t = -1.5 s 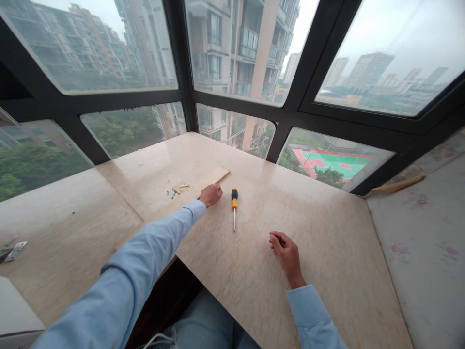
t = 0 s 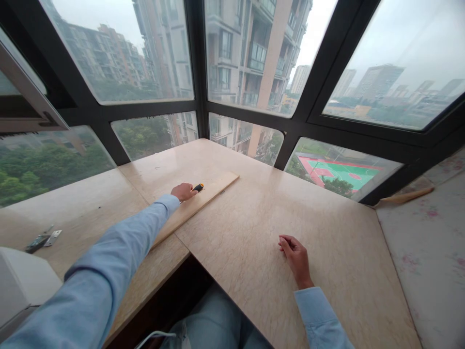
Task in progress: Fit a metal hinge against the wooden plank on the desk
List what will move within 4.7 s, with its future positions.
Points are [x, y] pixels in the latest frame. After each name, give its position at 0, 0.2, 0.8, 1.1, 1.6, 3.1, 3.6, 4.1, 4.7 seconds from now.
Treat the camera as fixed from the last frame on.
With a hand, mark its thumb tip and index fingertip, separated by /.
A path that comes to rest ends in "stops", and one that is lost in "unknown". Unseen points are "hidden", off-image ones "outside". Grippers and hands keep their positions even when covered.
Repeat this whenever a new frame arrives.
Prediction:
left hand: [196, 191]/[192, 192] [198, 185]/[194, 188] [251, 215]/[255, 213] [260, 231]/[265, 231] [259, 227]/[263, 227] [258, 229]/[262, 229] [257, 230]/[262, 229] [249, 226]/[252, 225] [195, 215]/[179, 198]
right hand: [281, 238]/[279, 238] [281, 238]/[279, 238] [284, 237]/[281, 237] [284, 236]/[281, 236] [283, 241]/[279, 240] [311, 262]/[306, 259] [310, 262]/[305, 259] [308, 264]/[306, 260] [307, 265]/[306, 261]

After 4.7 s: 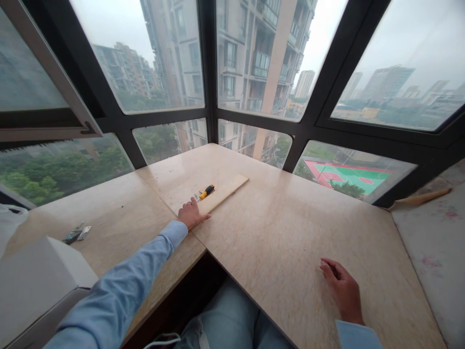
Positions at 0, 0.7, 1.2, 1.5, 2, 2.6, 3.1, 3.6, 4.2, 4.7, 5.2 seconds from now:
long wooden plank: [207, 205] [205, 207] [210, 204] [217, 197] [265, 211] [347, 241] [392, 296] [392, 318] [392, 324] [387, 327] [380, 279]
left hand: [210, 214]/[194, 198] [202, 221]/[190, 201] [202, 219]/[193, 198] [211, 215]/[198, 197] [262, 233]/[244, 217] [330, 284]/[306, 251] [354, 310]/[349, 308] [332, 302]/[332, 302] [332, 303]/[333, 305] [331, 303]/[332, 303] [329, 307]/[330, 307]
right hand: [322, 264]/[320, 261] [322, 264]/[321, 262] [322, 264]/[321, 261] [323, 265]/[321, 261] [323, 262]/[321, 260] [346, 247]/[341, 246] [400, 278]/[402, 284] [397, 295]/[396, 300] [390, 296]/[388, 299] [365, 297]/[389, 307] [368, 308]/[394, 305]

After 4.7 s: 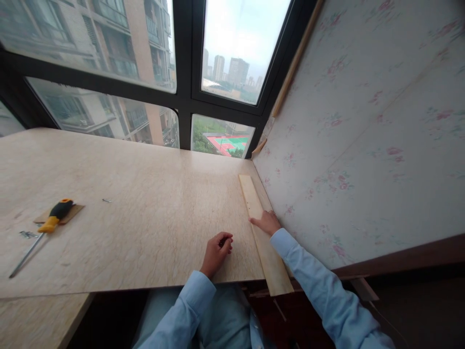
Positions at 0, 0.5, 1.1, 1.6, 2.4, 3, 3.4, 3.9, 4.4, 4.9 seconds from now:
yellow and black screwdriver: [49, 225] [49, 225] [49, 225] [49, 225] [80, 224] stops
small metal hinge: hidden hidden hidden hidden [68, 210] [68, 210] [68, 210] [65, 210] [118, 178] [209, 199]
left hand: [232, 239]/[233, 238] [231, 243]/[233, 242] [129, 228]/[131, 232] [52, 234]/[44, 236] [82, 226]/[78, 226] [53, 212]/[56, 212] [56, 215]/[56, 224] [58, 213]/[56, 220] [116, 180]/[118, 184] [214, 199]/[212, 205]
right hand: [249, 219]/[259, 216] [250, 224]/[259, 214] [220, 222]/[225, 228] [222, 220]/[226, 226] [222, 221]/[228, 227] [222, 221]/[227, 227] [221, 220]/[227, 228] [220, 219]/[227, 228] [221, 218]/[227, 227] [235, 211]/[235, 220]

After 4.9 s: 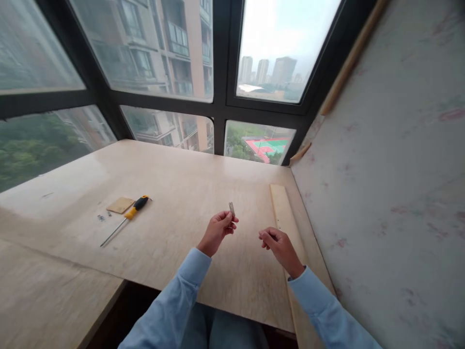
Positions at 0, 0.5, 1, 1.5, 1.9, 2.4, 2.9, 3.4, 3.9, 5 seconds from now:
small metal hinge: [232, 209] [267, 226] [274, 218] [265, 216] [266, 217] [266, 218] [266, 219] [266, 220] stops
left hand: [234, 213]/[233, 218] [273, 230]/[269, 235] [276, 218]/[273, 220] [269, 215]/[266, 218] [268, 216]/[268, 219] [267, 219]/[267, 223] [266, 218]/[266, 223] [267, 220]/[267, 223] [267, 221]/[267, 226] [266, 225]/[266, 230]
right hand: [259, 230]/[259, 241] [270, 225]/[267, 229] [274, 215]/[274, 219] [264, 213]/[263, 213] [265, 213]/[264, 215] [265, 216]/[263, 218] [264, 218]/[263, 223] [264, 218]/[263, 225] [264, 220]/[263, 227] [264, 224]/[265, 229]

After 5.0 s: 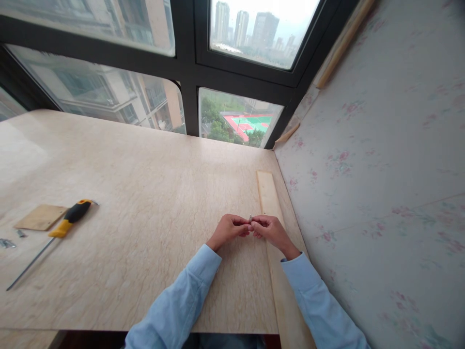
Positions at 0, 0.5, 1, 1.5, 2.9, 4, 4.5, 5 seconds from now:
left hand: [253, 227]/[252, 230] [250, 227]/[252, 231] [253, 222]/[251, 227] [258, 231]/[253, 234] [264, 219]/[258, 217] [260, 218]/[255, 214] stops

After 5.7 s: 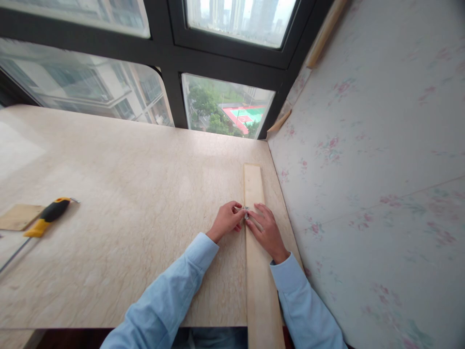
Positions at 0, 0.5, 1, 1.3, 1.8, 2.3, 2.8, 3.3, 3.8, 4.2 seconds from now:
long wooden plank: [257, 240] [257, 240] [257, 240] [257, 240] [257, 240] [257, 240] [257, 240] [257, 240] [256, 237] [173, 242]
small metal hinge: [246, 212] [246, 212] [246, 212] [246, 212] [247, 212] [247, 212] [245, 211] [241, 211] [197, 223] [46, 238]
left hand: [246, 210]/[244, 209] [250, 212]/[245, 211] [251, 211]/[244, 210] [250, 212]/[245, 210] [249, 212]/[245, 210] [247, 213]/[245, 210] [247, 214]/[246, 209] [243, 218]/[245, 214] [198, 222]/[201, 220] [40, 237]/[60, 226]
right hand: [249, 220]/[247, 211] [249, 220]/[247, 212] [249, 220]/[247, 211] [249, 220]/[247, 211] [249, 220]/[247, 211] [249, 220]/[249, 209] [249, 219]/[248, 210] [244, 225]/[253, 205] [242, 225]/[260, 202] [156, 224]/[176, 190]

